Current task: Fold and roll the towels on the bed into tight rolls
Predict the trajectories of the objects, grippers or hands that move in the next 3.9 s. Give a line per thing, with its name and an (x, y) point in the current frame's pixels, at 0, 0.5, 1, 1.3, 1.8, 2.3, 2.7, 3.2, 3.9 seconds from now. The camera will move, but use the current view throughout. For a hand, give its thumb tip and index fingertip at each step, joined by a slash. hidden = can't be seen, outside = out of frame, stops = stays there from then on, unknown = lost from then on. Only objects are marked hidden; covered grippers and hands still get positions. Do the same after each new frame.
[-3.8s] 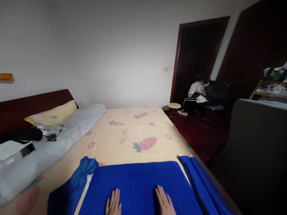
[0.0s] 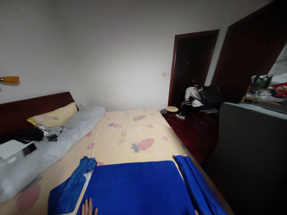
blue towel: (137, 190) (137, 190) (137, 190) (134, 185) (137, 179) (136, 166) (137, 160) (137, 157) (136, 163)

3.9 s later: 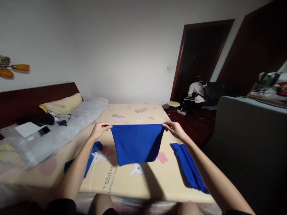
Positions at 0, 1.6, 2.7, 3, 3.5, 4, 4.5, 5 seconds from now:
blue towel: (138, 143) (141, 160) (142, 170) stops
left hand: (113, 127)/(111, 127) (121, 176)/(122, 176) (138, 185)/(139, 174) (127, 188)/(127, 177) (139, 181)/(142, 170) (127, 183)/(129, 172) (132, 176)/(133, 167) (134, 171)/(136, 163)
right hand: (162, 124)/(162, 128) (161, 175)/(161, 180) (145, 187)/(142, 176) (157, 193)/(158, 180) (143, 180)/(140, 170) (153, 185)/(154, 173) (147, 177)/(147, 168) (141, 170)/(141, 162)

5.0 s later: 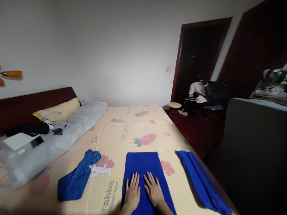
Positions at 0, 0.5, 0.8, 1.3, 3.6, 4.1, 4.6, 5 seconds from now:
left hand: (137, 187)/(139, 176) (128, 181)/(130, 171) (139, 170)/(141, 161) (133, 160)/(131, 153) unknown
right hand: (144, 185)/(143, 175) (153, 179)/(157, 170) (140, 171)/(138, 162) (152, 158)/(155, 153) (169, 192)/(169, 195) (172, 198)/(167, 192) (166, 195)/(168, 193) (155, 197)/(150, 194)

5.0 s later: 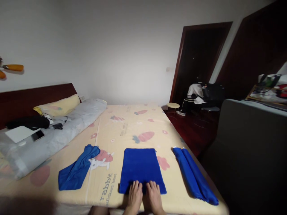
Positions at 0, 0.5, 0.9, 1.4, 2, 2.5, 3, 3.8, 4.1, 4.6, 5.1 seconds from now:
blue towel: (142, 171) (142, 172) (142, 172) (142, 178) (142, 176) (142, 177) (142, 179) (142, 176) (142, 177) (141, 183) (142, 180)
left hand: (138, 190)/(140, 183) (121, 191)/(125, 188) (119, 191)/(125, 189) (116, 198)/(121, 194) (137, 193)/(141, 186) (117, 200)/(125, 190) (119, 192)/(124, 187) (130, 195)/(133, 184) (119, 195)/(126, 185) (119, 190)/(124, 186) (138, 192)/(143, 184)
right hand: (151, 189)/(146, 186) (164, 192)/(160, 188) (165, 192)/(159, 188) (167, 199)/(162, 195) (147, 195)/(142, 190) (165, 201)/(160, 190) (165, 190)/(161, 187) (156, 194)/(151, 185) (165, 194)/(159, 184) (163, 188)/(160, 185) (149, 191)/(143, 183)

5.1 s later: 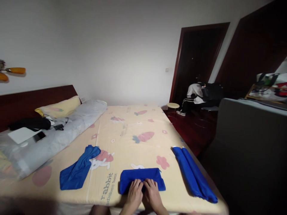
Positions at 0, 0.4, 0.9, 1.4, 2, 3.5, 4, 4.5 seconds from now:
blue towel: (142, 180) (141, 180) (142, 182) (140, 181) (142, 180) (139, 183) (142, 183) (161, 163)
left hand: (138, 191)/(143, 184) (122, 195)/(128, 184) (121, 191)/(127, 184) (124, 184)/(127, 174) (129, 189)/(132, 175) unknown
right hand: (149, 190)/(142, 183) (161, 190)/(155, 179) (161, 188)/(157, 183) (159, 182)/(152, 172) (157, 187)/(151, 173) (141, 180)/(136, 167) (146, 177)/(139, 164) (166, 148)/(162, 145)

